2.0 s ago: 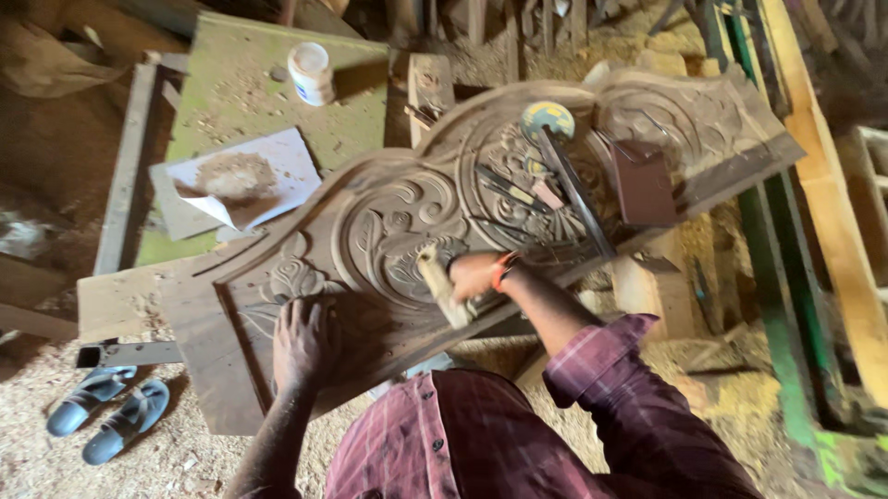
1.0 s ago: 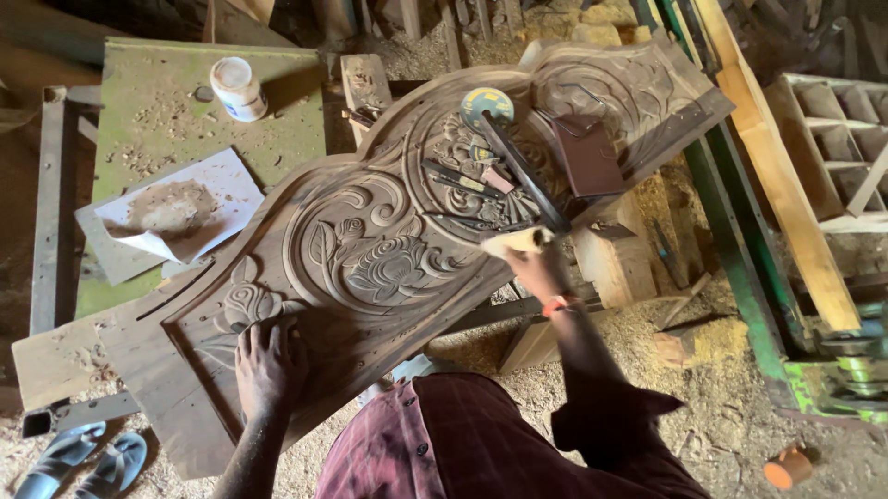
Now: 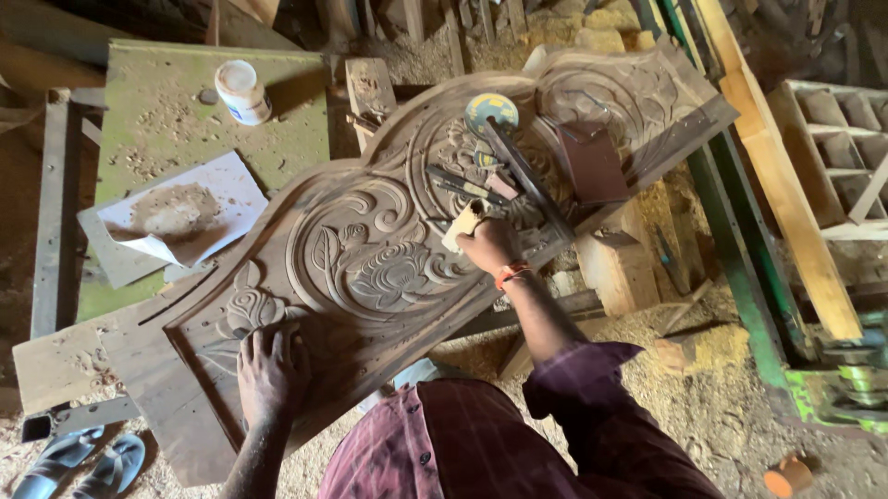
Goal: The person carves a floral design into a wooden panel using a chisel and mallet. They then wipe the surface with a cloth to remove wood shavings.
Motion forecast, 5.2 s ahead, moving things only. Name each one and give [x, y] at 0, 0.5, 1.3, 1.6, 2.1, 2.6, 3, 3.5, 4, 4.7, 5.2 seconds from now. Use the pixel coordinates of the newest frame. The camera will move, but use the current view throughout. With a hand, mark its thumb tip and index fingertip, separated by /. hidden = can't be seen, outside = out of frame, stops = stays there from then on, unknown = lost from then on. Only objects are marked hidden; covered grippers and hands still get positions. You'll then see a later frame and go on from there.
pale wooden hand brush: [463, 226] [451, 202] [414, 233] [416, 240] [473, 280] [508, 259] [471, 238] [482, 261] [481, 251] [476, 275] [443, 328]
left hand: [300, 338]/[294, 324] [305, 340]/[295, 325] [303, 338]/[293, 325] [305, 340]/[294, 324] [299, 338]/[283, 323] [296, 334]/[289, 321] [296, 334]/[290, 321] [298, 342]/[293, 332] [301, 351]/[292, 341] [303, 363]/[292, 353] [310, 370]/[296, 361]
right hand: [459, 239]/[472, 238] [445, 209]/[453, 212] [416, 235]/[420, 232] [413, 249]/[417, 242] [474, 278]/[475, 276] [503, 268]/[506, 260] [470, 242]/[472, 234] [480, 262]/[480, 254] [478, 262]/[479, 257] [481, 275]/[482, 273] [442, 342]/[435, 338]

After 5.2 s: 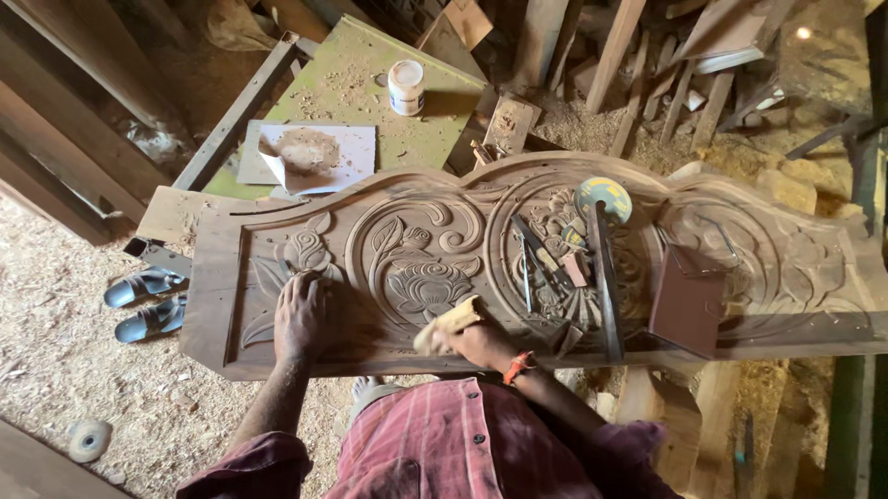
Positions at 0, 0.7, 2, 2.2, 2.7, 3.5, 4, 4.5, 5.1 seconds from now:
pale wooden hand brush: [448, 324] [424, 290] [439, 241] [446, 202] [446, 149] [439, 175] [339, 232] [319, 257] [399, 304]
left hand: [328, 294]/[322, 281] [324, 281]/[318, 270] [311, 279]/[312, 264] [314, 286]/[315, 268] [324, 310]/[321, 293] [365, 364]/[339, 335] [369, 364]/[338, 337] [347, 369]/[311, 349] [334, 377]/[311, 358]
right hand: [440, 335]/[437, 328] [420, 317]/[415, 309] [464, 271]/[470, 267] [464, 243]/[471, 241] [429, 194]/[431, 189] [421, 215]/[427, 215] [337, 266]/[337, 257] [336, 290]/[332, 288] [442, 339]/[445, 333]

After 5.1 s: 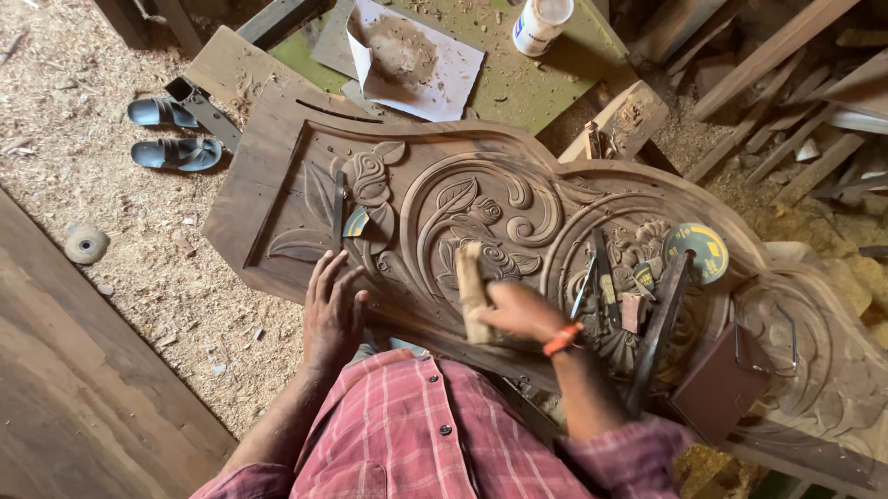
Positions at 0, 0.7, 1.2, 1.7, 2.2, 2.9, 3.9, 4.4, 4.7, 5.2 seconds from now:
pale wooden hand brush: [473, 291] [575, 238] [575, 238] [575, 238] [575, 238] [575, 238] [575, 238] [575, 238] hidden hidden
slim steel chisel: [583, 287] [583, 287] [583, 287] [583, 287] [558, 296] [466, 284] [441, 288] stops
long dark wooden mallet stick: [660, 330] [660, 330] [660, 330] [660, 330] [660, 330] [607, 285] [564, 343] [518, 362] [507, 361] [482, 342]
flat steel blade: [339, 211] [359, 192] [366, 176] [361, 163] [324, 176] stops
left hand: [366, 293]/[355, 264] [356, 189]/[348, 188] [361, 153]/[346, 163] [365, 174]/[362, 159] [433, 341]/[446, 321] [478, 307]/[470, 304] [478, 325]/[469, 323] [472, 338]/[468, 330] stops
right hand: [477, 311]/[482, 306] [584, 287]/[630, 259] [633, 386]/[653, 380] [568, 316]/[573, 315] [546, 315]/[543, 319] [610, 321]/[634, 322] [540, 405]/[548, 398] [489, 420]/[498, 417] [475, 417]/[483, 416] [435, 398]/[454, 397]

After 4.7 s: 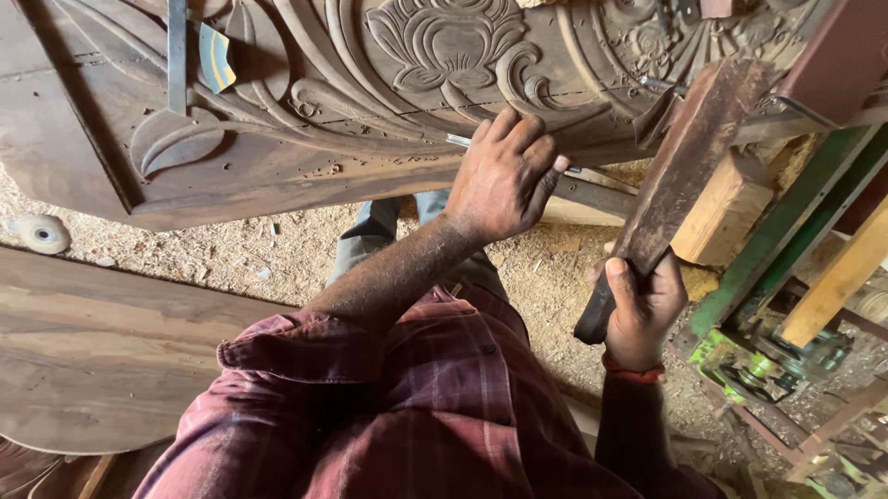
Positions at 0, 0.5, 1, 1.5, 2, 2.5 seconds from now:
slim steel chisel: [511, 155] [523, 152] [529, 159] [546, 158] [557, 156] [575, 154]
long dark wooden mallet stick: [667, 201] [617, 196] [609, 195] [638, 204] [668, 223] [662, 231]
right hand: [616, 259]/[620, 246] [552, 261]/[571, 243] [542, 252]/[565, 228] [552, 259]/[584, 234] [582, 264]/[622, 240] [564, 269]/[606, 244]

